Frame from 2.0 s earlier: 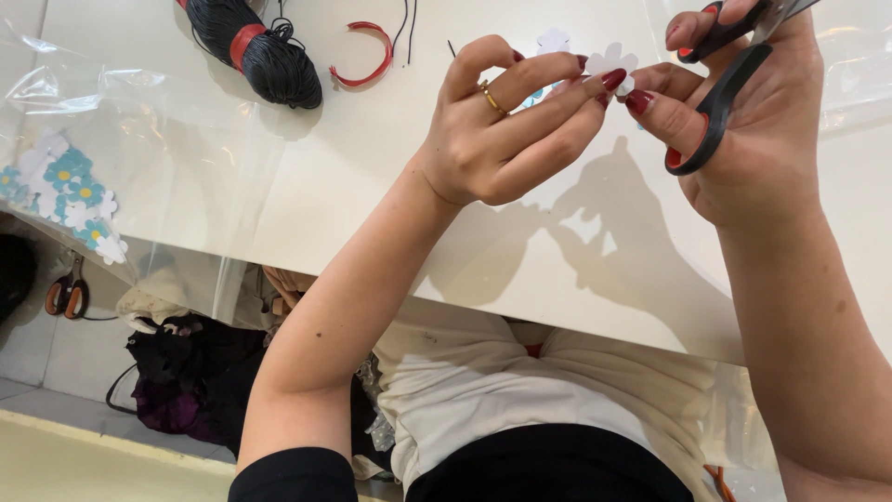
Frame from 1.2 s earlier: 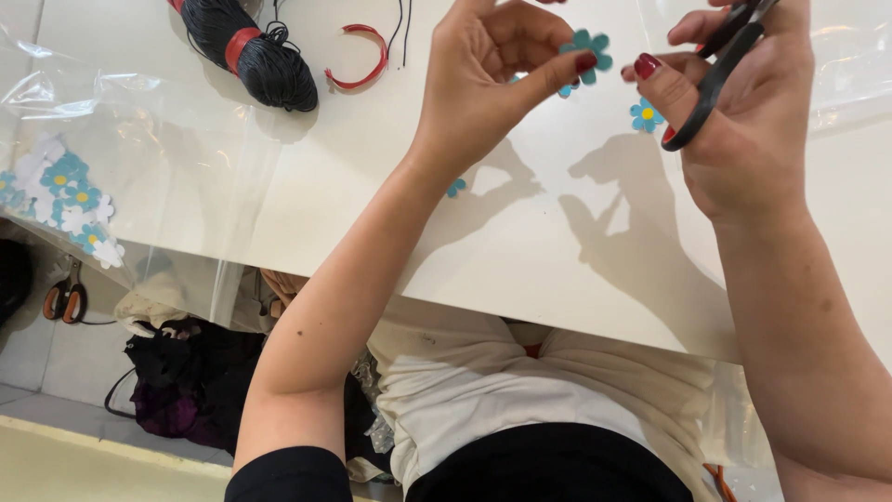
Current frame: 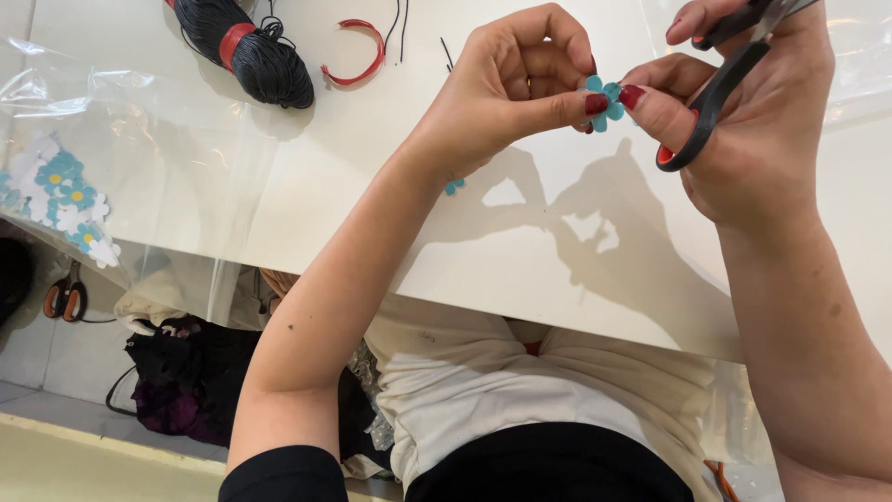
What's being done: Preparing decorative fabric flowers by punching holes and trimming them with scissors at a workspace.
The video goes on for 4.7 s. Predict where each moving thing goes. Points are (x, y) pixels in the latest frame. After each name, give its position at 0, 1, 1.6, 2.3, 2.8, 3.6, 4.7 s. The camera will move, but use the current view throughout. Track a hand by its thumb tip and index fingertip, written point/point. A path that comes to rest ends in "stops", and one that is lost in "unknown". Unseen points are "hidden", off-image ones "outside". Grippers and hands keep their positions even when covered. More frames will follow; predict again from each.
black-handled scissors: (748, 45) (765, 28) (675, 70) (614, 78) (608, 85) (606, 90) (604, 96)
blue fabric flower with white back: hidden (518, 84) (559, 103) (533, 5) (531, 7) (530, 11) (531, 17)
left hand: (603, 106)/(583, 77) (525, 104)/(503, 71) (560, 119)/(560, 51) (527, 11)/outside (521, 17)/outside (518, 20)/(531, 5) (527, 12)/(530, 1)
right hand: (629, 98)/(715, 25) (676, 44)/outside (588, 98)/(662, 40) (562, 133)/(624, 113) (561, 143)/(625, 135) (561, 148)/(623, 142) (561, 153)/(617, 154)

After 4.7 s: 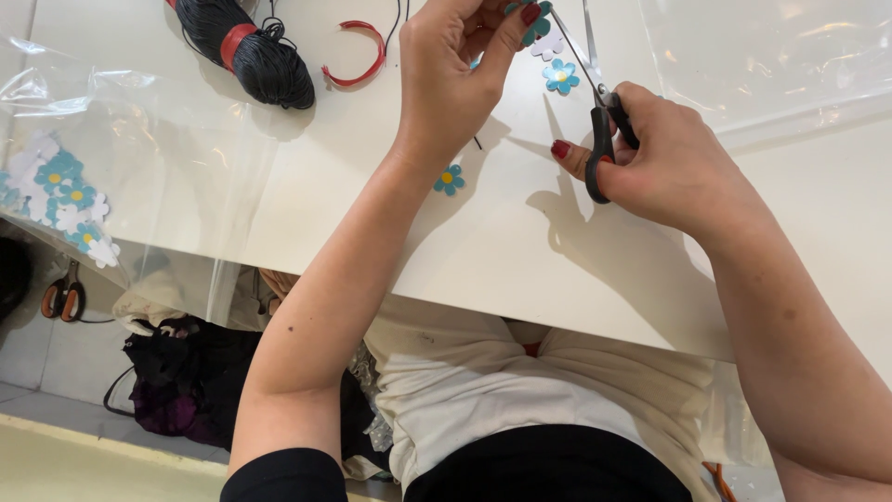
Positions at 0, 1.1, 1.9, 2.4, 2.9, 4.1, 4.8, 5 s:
black-handled scissors: (604, 98) (600, 106) (598, 106) (613, 92) (676, 50) (671, 50) (697, 39) (701, 37)
blue fabric flower with white back: (531, 20) (530, 30) (532, 30) (523, 18) hidden hidden (490, 78) (490, 78)
blue fabric flower with white back: (560, 77) (560, 77) (560, 77) (560, 77) (560, 77) (570, 80) (619, 281) (619, 281)
left hand: (527, 15)/(531, 3) (520, 24)/(539, 18) (511, 28)/(531, 12) (509, 5)/(514, 1) (498, 56)/(526, 30) (556, 87)/(585, 66) (520, 18)/(487, 20) outside
right hand: (560, 155)/(616, 156) (559, 160)/(613, 162) (555, 160)/(612, 163) (564, 146)/(628, 150) (608, 104)/(676, 108) (601, 105)/(669, 101) (619, 84)/(680, 83) (624, 78)/(678, 74)

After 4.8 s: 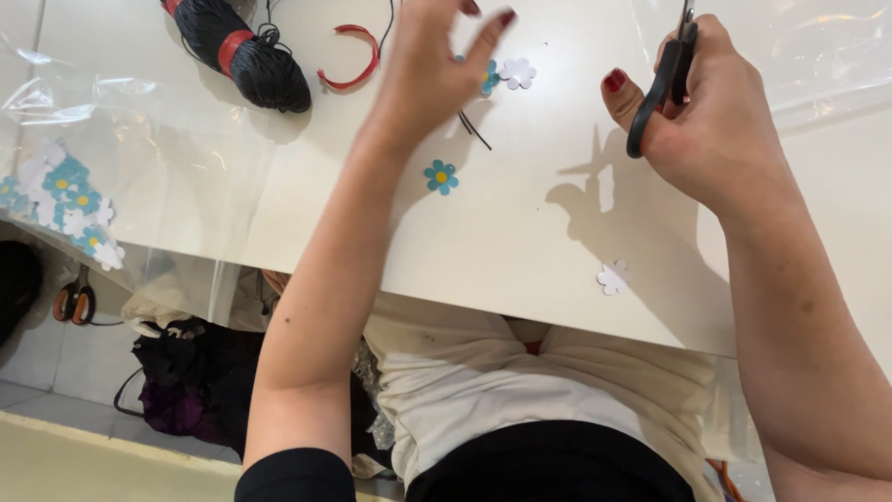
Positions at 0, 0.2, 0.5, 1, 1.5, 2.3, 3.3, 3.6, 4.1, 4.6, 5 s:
black-handled scissors: (684, 35) (689, 32) (681, 28) (717, 11) (703, 17) (623, 77) (614, 88) (614, 90) (620, 91) (623, 78) (639, 69)
blue fabric flower with white back: (517, 74) (517, 74) (517, 74) (524, 71) (526, 73) (539, 13) (543, 19) (545, 21) (548, 29) (539, 16) (524, 23)
left hand: (510, 18)/(478, 20) outside (459, 121)/(449, 93) (518, 82)/(504, 61) (509, 88)/(521, 41) (527, 18)/outside (528, 22)/(544, 3) (530, 21)/(549, 7) (536, 28)/(559, 6) (526, 17)/(530, 16) (509, 31)/(531, 20)
right hand: (609, 81)/(669, 78) (614, 75)/(667, 69) (616, 86)/(682, 48) (642, 65)/(705, 40) (632, 71)/(700, 45) (577, 130)/(636, 132) (572, 142)/(631, 146) (573, 141)/(629, 145) (575, 140)/(642, 119) (576, 127)/(641, 122) (587, 118)/(652, 115)

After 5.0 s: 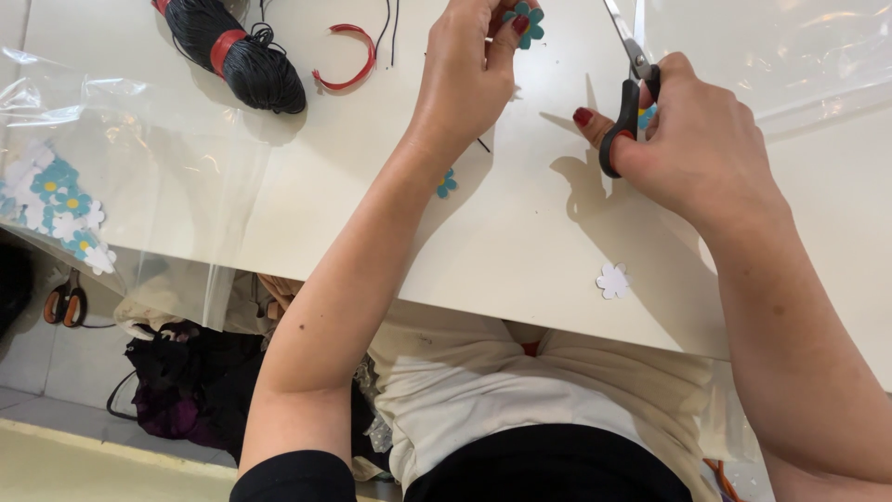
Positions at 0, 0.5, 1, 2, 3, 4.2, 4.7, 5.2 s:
black-handled scissors: (640, 71) (829, 20) (799, 17) (661, 58) (660, 60) (684, 44) (692, 39) (707, 31)
blue fabric flower with white back: (524, 24) (527, 58) (529, 91) stops
blue fabric flower with white back: (645, 116) (645, 116) (658, 98) outside outside hidden hidden (552, 5)
left hand: (508, 32)/(531, 20) (621, 85)/(607, 65) (617, 102)/(629, 88) outside outside outside/(557, 0) outside outside/(539, 3)
right hand: (588, 121)/(653, 118) outside outside/(796, 10) (603, 107)/(678, 99) (603, 110)/(682, 101) (618, 97)/(702, 86) (623, 94)/(700, 83) (632, 85)/(710, 75)

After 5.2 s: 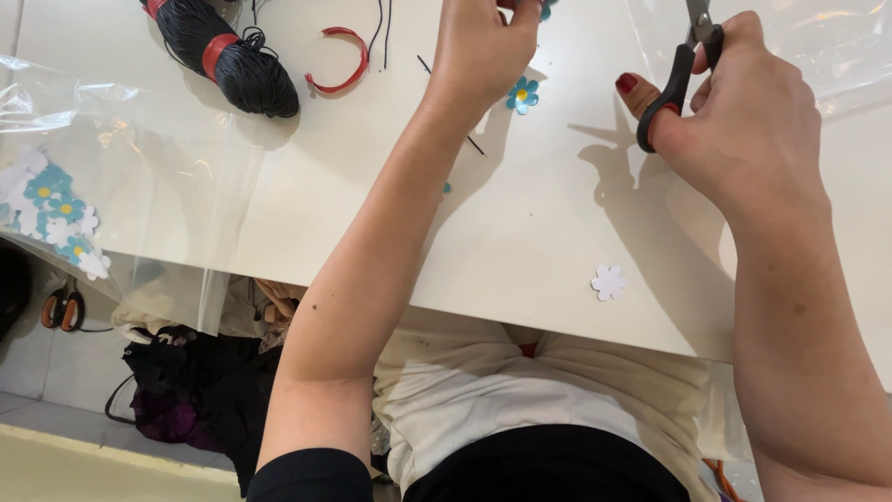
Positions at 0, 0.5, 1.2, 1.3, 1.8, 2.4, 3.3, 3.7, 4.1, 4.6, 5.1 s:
black-handled scissors: (701, 33) (709, 28) (692, 38) (674, 49) (631, 72) (625, 79) (659, 60) (652, 67) (610, 94) stops
blue fabric flower with white back: (444, 78) (444, 78) (444, 78) (444, 78) (444, 78) (444, 78) (444, 78) (465, 50) (504, 34) (516, 40) (519, 43)
blue fabric flower with white back: hidden (475, 85) (496, 17) (502, 8) (522, 4) (544, 10) (498, 67) stops
blue fabric flower with white back: (545, 8) (544, 72) stops
left hand: (531, 2)/(532, 6) (501, 39)/(500, 24) (489, 35)/(512, 25) (498, 23)/(516, 19) (528, 6)/(502, 14) (550, 21)/(529, 15) (466, 47)/(453, 25) (468, 66)/(457, 42) (521, 52)/(499, 24) (533, 57)/(519, 27) (536, 62)/(528, 33)
right hand: (626, 88)/(704, 78) (632, 81)/(716, 74) (622, 95)/(700, 84) (610, 105)/(688, 92) (583, 127)/(656, 110) (581, 134)/(653, 114) (602, 118)/(683, 102) (598, 123)/(677, 106) (571, 150)/(637, 127) (563, 153)/(633, 131) (568, 154)/(644, 124)

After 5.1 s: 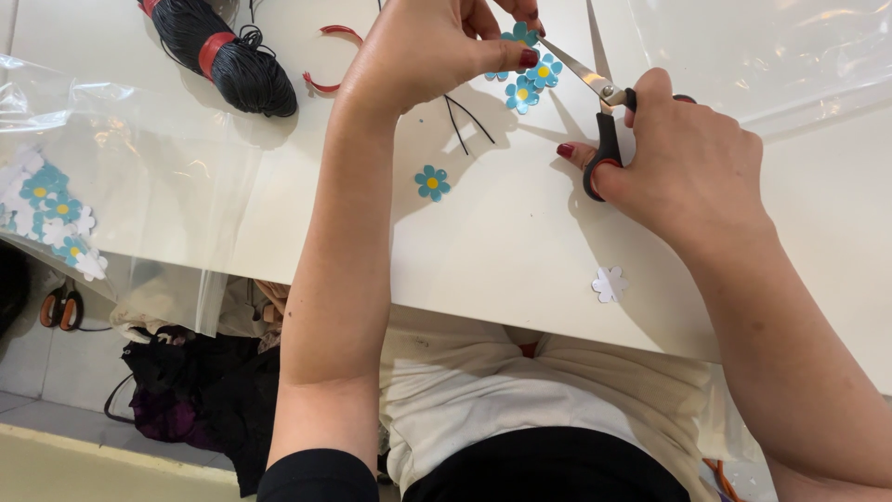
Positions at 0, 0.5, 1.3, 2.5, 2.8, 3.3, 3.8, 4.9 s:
black-handled scissors: (609, 95) (614, 99) (629, 76) (629, 77) (627, 80) (624, 85) (667, 54) (763, 12)
blue fabric flower with white back: (520, 43) (524, 47) (542, 15) (543, 18) (545, 19) (552, 21) (521, 12) (500, 83)
blue fabric flower with white back: (609, 284) (609, 284) (609, 284) (609, 284) (609, 284) (609, 284) (609, 284) (610, 263)
left hand: (537, 61)/(529, 31) (540, 63)/(534, 36) (550, 11)/outside outside/(482, 22) outside/(487, 27) (550, 3)/(531, 23) (539, 18)/(530, 17) (614, 275)/(621, 243)
right hand: (569, 154)/(645, 123) (573, 152)/(653, 127) (579, 134)/(658, 116) (580, 136)/(658, 118) (578, 138)/(655, 121) (577, 142)/(646, 132) (600, 112)/(672, 104) (673, 49)/(754, 52)

